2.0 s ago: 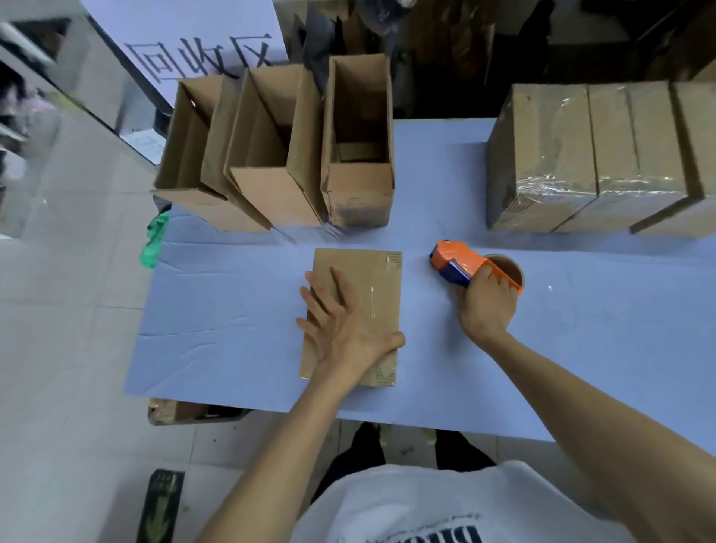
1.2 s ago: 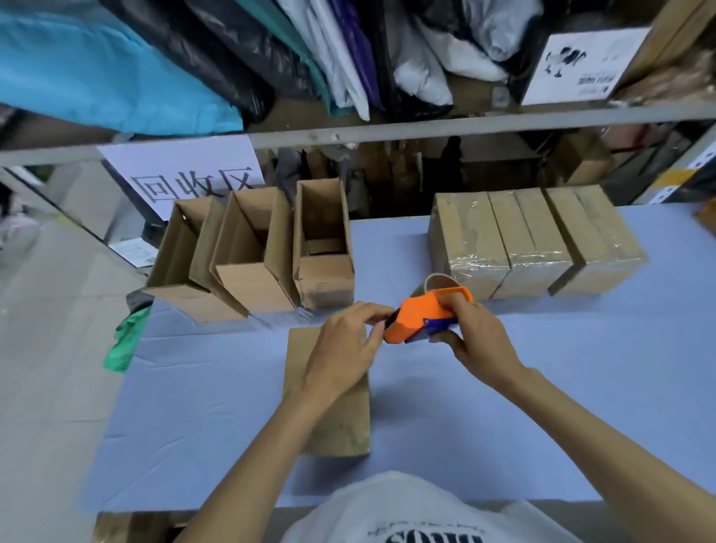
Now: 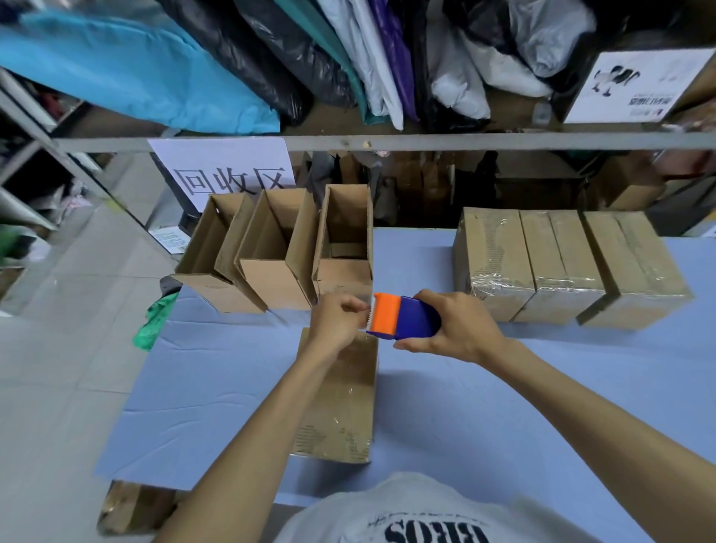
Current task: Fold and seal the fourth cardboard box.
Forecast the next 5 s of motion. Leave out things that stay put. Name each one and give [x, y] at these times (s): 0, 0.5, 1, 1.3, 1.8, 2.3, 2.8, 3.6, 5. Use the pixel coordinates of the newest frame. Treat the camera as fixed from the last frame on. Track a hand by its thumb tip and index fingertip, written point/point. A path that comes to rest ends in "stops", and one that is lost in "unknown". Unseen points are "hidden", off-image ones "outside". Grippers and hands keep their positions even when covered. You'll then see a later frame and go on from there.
taped brown cardboard box: [337, 395] [337, 395] [337, 395] [337, 395] [337, 395] [337, 396] [345, 399] [366, 403] [327, 387]
orange and blue tape dispenser: [414, 317] [420, 322] [464, 331] [464, 330] [459, 324] [455, 326] [457, 337] [444, 336] [423, 348]
left hand: [367, 306]/[368, 306] [355, 321]/[362, 328] [363, 325]/[362, 329] [363, 331]/[366, 331] [365, 329]/[365, 325] [365, 327]/[358, 309] [383, 369]/[351, 336] [386, 359]/[361, 323] [372, 369]/[345, 317]
right hand: [396, 344]/[410, 299] [405, 349]/[422, 314] [449, 357]/[472, 331] [448, 352]/[468, 324] [443, 347]/[465, 322] [443, 349]/[460, 323] [438, 354]/[446, 318] [420, 351]/[439, 319] [411, 363]/[431, 332]

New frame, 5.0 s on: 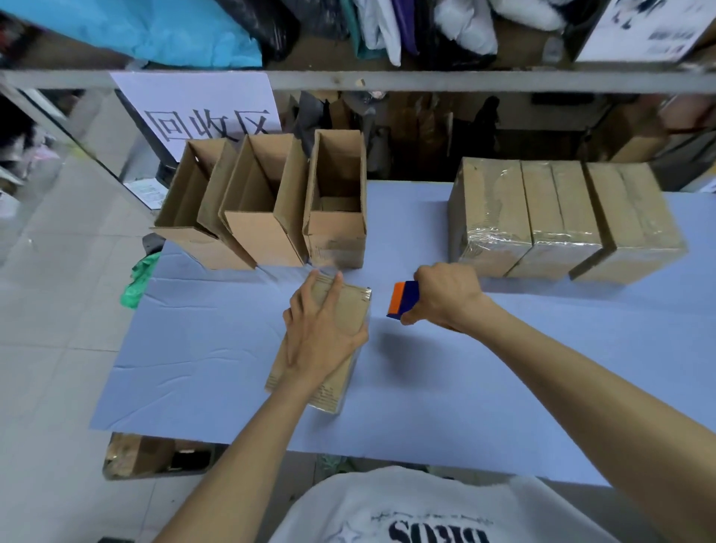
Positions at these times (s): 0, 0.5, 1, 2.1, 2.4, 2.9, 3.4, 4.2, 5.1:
taped brown cardboard box: [320, 341] [321, 343] [322, 345] [372, 319] [377, 321] stops
orange and blue tape dispenser: [418, 300] [440, 309] [445, 314] stops
left hand: [365, 323]/[338, 271] [367, 330]/[341, 285] [368, 328]/[321, 279] [338, 286]/[334, 271] [342, 289]/[346, 269] [353, 276]/[345, 280] [350, 270]/[349, 282] [350, 273]/[346, 250] [344, 265]/[348, 251]
right hand: [405, 316]/[425, 286] [423, 314]/[430, 294] [450, 337]/[444, 306] [398, 285]/[405, 269] [403, 296]/[398, 275] [402, 278]/[411, 283] [402, 271]/[414, 286] [390, 271]/[400, 262] [401, 269]/[406, 265]

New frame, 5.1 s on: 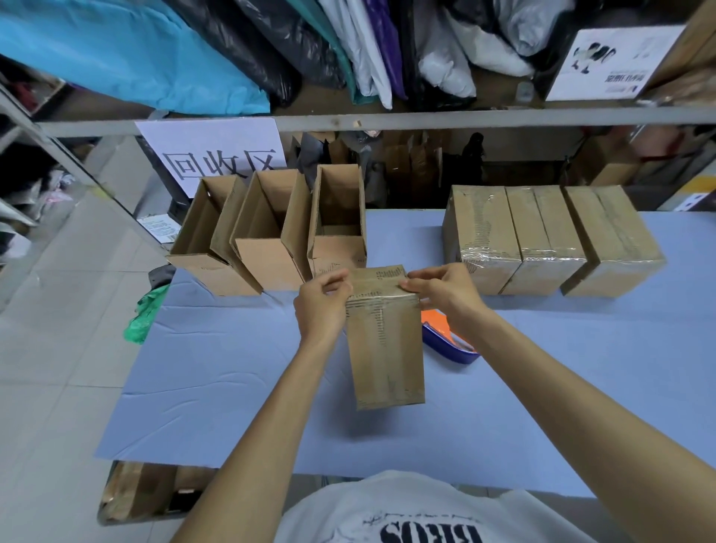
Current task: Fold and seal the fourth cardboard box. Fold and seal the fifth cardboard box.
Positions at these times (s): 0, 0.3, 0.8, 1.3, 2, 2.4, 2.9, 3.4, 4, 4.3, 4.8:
taped brown cardboard box: [384, 337] [384, 334] [402, 311] [431, 233] [419, 226] [418, 230] [416, 230] [418, 236] stops
brown cardboard box with flaps: [338, 226] [338, 226] [338, 226] [338, 226] [338, 226] [338, 226] [336, 224] [343, 236] [338, 288] [347, 325] [366, 338]
left hand: [348, 282]/[351, 269] [368, 291]/[351, 268] [405, 300]/[371, 258] [424, 230]/[402, 209] [424, 232]/[396, 219] [417, 233]/[395, 222] [374, 205]/[359, 192] [362, 230]/[351, 227] [313, 315]/[310, 309] [294, 320]/[296, 298] [304, 335]/[295, 304]
right hand: [401, 284]/[405, 281] [403, 317]/[402, 273] [418, 309]/[440, 285] [449, 246]/[466, 213] [425, 232]/[440, 207] [422, 238]/[440, 217] [419, 236]/[438, 216] [420, 230]/[425, 204] [367, 225]/[383, 222] [406, 286]/[396, 285] [423, 318]/[419, 307]

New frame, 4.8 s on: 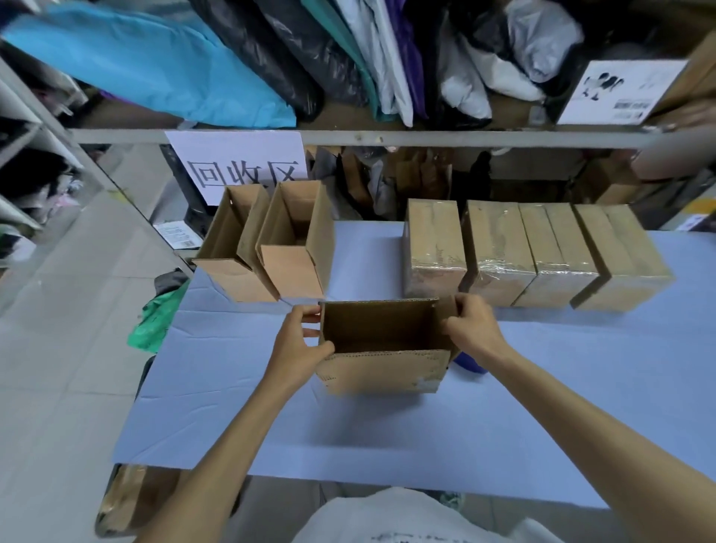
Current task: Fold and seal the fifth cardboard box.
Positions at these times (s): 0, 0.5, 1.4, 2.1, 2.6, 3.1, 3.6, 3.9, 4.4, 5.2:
orange and blue tape dispenser: [470, 354] [470, 354] [470, 354] [470, 354] [470, 354] [470, 354] [470, 354] [470, 354] [470, 354] [470, 324]
left hand: [332, 340]/[323, 309] [348, 344]/[342, 307] [358, 339]/[353, 313] [359, 364]/[354, 339] [357, 369]/[333, 312] [357, 352]/[347, 333] [361, 344]/[343, 325] [362, 343]/[340, 325] [362, 341]/[338, 326] [363, 342]/[339, 332]
right hand: [446, 326]/[441, 315] [443, 336]/[451, 317] [427, 324]/[453, 328] [431, 350]/[426, 338] [430, 366]/[449, 309] [423, 345]/[428, 336] [419, 341]/[443, 315] [418, 340]/[437, 324] [441, 341]/[446, 323] [482, 337]/[480, 323]

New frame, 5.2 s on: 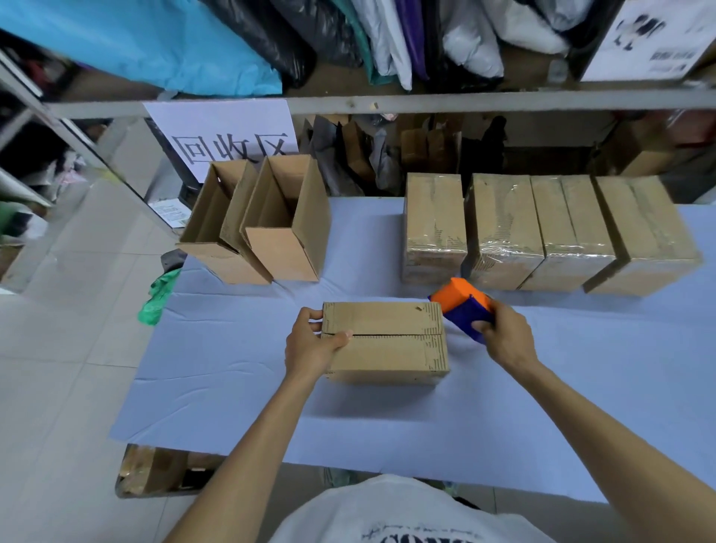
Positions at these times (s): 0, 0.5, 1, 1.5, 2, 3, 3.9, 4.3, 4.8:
orange and blue tape dispenser: [470, 310] [447, 299] [438, 308] [438, 311] [435, 311] [430, 310] [434, 316] [433, 316] [420, 325]
brown cardboard box with flaps: [385, 341] [414, 345] [419, 345] [417, 350] stops
left hand: [352, 330]/[328, 319] [378, 330]/[359, 315] [368, 315]/[344, 299] [387, 295]/[392, 300] [388, 311]/[392, 304] [384, 311]/[385, 306] [353, 324]/[366, 323] [346, 320]/[358, 318] [341, 327]/[350, 330]
right hand: [482, 325]/[480, 309] [446, 327]/[447, 292] [441, 334]/[440, 304] [440, 338]/[434, 299] [433, 336]/[429, 294] [425, 334]/[427, 291] [424, 337]/[423, 287] [422, 339]/[422, 281] [411, 350]/[409, 306]

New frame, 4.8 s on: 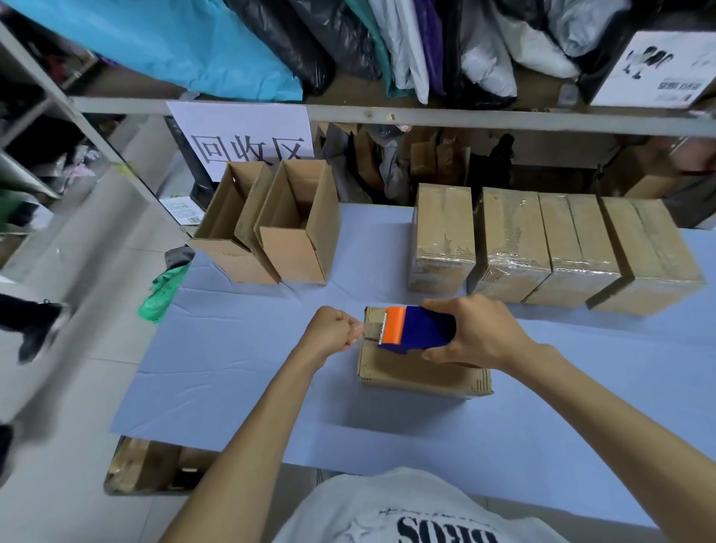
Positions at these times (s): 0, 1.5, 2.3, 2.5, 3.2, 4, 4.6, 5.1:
orange and blue tape dispenser: [428, 330] [416, 331] [416, 333] [429, 335] [435, 334] [460, 334] [457, 331] [471, 332]
brown cardboard box with flaps: [423, 356] [423, 356] [423, 356] [423, 356] [410, 351] [385, 344] stops
left hand: [349, 330]/[358, 333] [357, 332]/[354, 312] [368, 333]/[369, 327] [362, 331]/[367, 325] [365, 327]/[357, 326] [351, 335]/[359, 333] [400, 334]/[404, 330] [406, 336]/[407, 327]
right hand: [420, 354]/[419, 311] [406, 348]/[415, 319] [408, 349]/[410, 314] [428, 348]/[425, 314] [424, 352]/[427, 315] [456, 353]/[446, 304] [451, 347]/[438, 297] [471, 352]/[457, 306]

